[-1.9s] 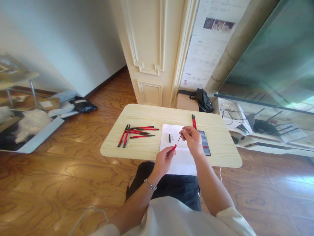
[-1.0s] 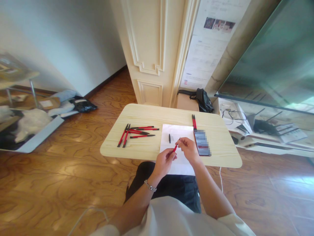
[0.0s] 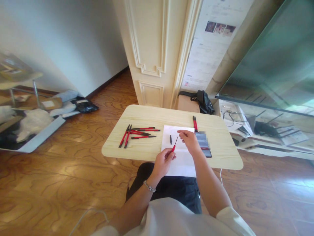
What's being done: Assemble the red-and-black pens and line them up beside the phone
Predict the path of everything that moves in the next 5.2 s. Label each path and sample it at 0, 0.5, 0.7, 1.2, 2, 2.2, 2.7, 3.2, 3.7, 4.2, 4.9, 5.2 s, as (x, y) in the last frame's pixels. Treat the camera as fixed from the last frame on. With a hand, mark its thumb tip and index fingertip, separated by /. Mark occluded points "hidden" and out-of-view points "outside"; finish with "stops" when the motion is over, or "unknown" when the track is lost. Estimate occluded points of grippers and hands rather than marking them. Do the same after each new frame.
black pen tip section: (171, 140) (171, 140) (171, 140) (171, 140) (176, 133) (179, 131) (177, 138) (176, 141) (178, 141) (177, 142) (176, 144) hidden
right hand: (180, 133)/(177, 132) (182, 131)/(181, 131) (181, 133)/(180, 132) (177, 141)/(176, 141) (177, 130)/(176, 132) (182, 127)/(180, 128) (178, 134)/(177, 134) (178, 140)/(176, 139) (177, 141)/(176, 143) (180, 139)/(176, 138) (178, 140)/(175, 141) (176, 141)/(176, 143)

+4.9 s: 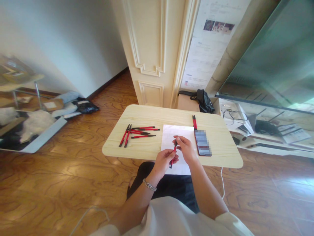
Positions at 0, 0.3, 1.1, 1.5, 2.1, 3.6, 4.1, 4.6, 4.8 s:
red-and-black pen: (174, 151) (174, 151) (174, 151) (166, 142) (185, 139) (183, 129) (178, 127) stops
left hand: (176, 152)/(176, 153) (177, 153)/(175, 154) (176, 154)/(175, 155) (171, 145)/(169, 143) (170, 147)/(169, 143) (167, 139)/(168, 133) stops
right hand: (178, 139)/(175, 140) (175, 139)/(175, 142) (175, 139)/(174, 143) (175, 146)/(174, 146) (192, 132)/(191, 133) (188, 122)/(180, 127) (172, 126)/(171, 127) (170, 128)/(169, 129) (170, 128)/(170, 129)

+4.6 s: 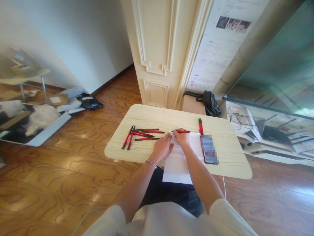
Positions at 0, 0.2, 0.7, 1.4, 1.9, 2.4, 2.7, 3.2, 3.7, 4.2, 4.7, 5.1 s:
red-and-black pen: (183, 132) (183, 132) (196, 132) (198, 137) (189, 145) (195, 149) (210, 126) (204, 127) stops
red-and-black pen: (147, 139) (147, 139) (147, 139) (147, 139) (147, 139) (147, 139) (147, 139) (147, 139) (147, 139) (147, 139) (148, 139) (156, 141)
left hand: (173, 144)/(173, 136) (174, 144)/(173, 136) (172, 143)/(172, 135) (177, 149)/(177, 146) (182, 144)/(183, 145) (194, 143)/(194, 144) (183, 144)/(182, 141) (168, 144)/(168, 142) (168, 144)/(168, 142) (166, 145)/(165, 143) (145, 140)/(145, 139) (155, 146)/(154, 147)
right hand: (175, 131)/(174, 132) (176, 131)/(175, 132) (191, 128)/(192, 125) (208, 129)/(202, 129) (195, 149)/(192, 147) (195, 152)/(193, 152) (209, 128)/(208, 130) (204, 127)/(205, 129) (204, 128)/(204, 129) (204, 126)/(204, 127) (182, 143)/(180, 145) (181, 149)/(179, 150)

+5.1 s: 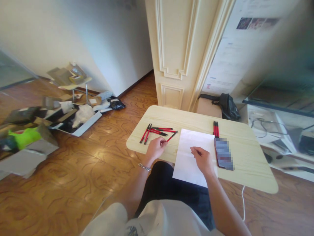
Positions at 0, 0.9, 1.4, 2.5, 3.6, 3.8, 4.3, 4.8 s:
red-and-black pen: (169, 139) (196, 149) (197, 149) (197, 149) (191, 161) stops
left hand: (168, 143)/(168, 144) (189, 155)/(190, 153) (187, 153)/(188, 151) (182, 149)/(181, 148) (195, 152)/(194, 156) stops
right hand: (193, 148)/(191, 149) (197, 146)/(196, 147) (201, 146)/(200, 149) (194, 141)/(197, 144) (198, 141)/(191, 142) stops

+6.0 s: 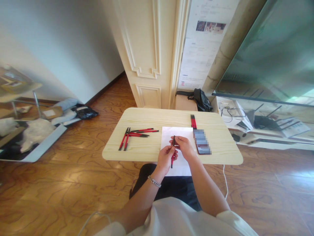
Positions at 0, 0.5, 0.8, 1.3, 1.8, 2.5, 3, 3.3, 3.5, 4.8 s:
red-and-black pen: (173, 157) (172, 157) (171, 160) (167, 161) (169, 159) (170, 161) (170, 161) (172, 162) (171, 163) (174, 157)
thin pen refill: hidden hidden (174, 145) (167, 145) (170, 144) (171, 144) (170, 142) (176, 140) (179, 136) (177, 138)
left hand: (175, 147)/(176, 149) (175, 148)/(176, 146) (175, 149)/(176, 148) (168, 150)/(170, 149) (171, 148)/(172, 147) (173, 150)/(174, 150) (172, 148)/(173, 148) (176, 150)/(177, 149) (175, 151)/(176, 150) (176, 145)/(174, 143)
right hand: (175, 137)/(172, 138) (175, 139)/(173, 137) (177, 134)/(175, 132) (168, 136)/(170, 137) (171, 139)/(171, 142) (175, 135)/(176, 140) (175, 136)/(175, 141) (177, 139)/(176, 141) (179, 135)/(179, 139) (176, 144)/(174, 145)

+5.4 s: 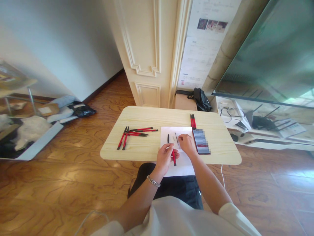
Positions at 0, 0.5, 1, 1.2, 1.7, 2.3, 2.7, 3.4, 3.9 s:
red-and-black pen: (174, 157) (177, 154) (186, 139) (185, 139) (185, 139) (184, 138) (185, 137) (172, 147) (171, 146)
left hand: (174, 145)/(174, 145) (175, 145)/(175, 143) (173, 146)/(172, 144) (172, 146)/(171, 145) (163, 145)/(163, 146) (164, 148)/(163, 149) (164, 147)/(164, 148) (173, 147)/(172, 146) (173, 148)/(172, 146)
right hand: (181, 138)/(179, 138) (176, 153)/(175, 152) (186, 137)/(186, 136) (185, 137)/(185, 138) (190, 140)/(189, 145) (187, 136)/(187, 138) (184, 134)/(186, 137) (182, 138)/(180, 137) (179, 136)/(178, 135)

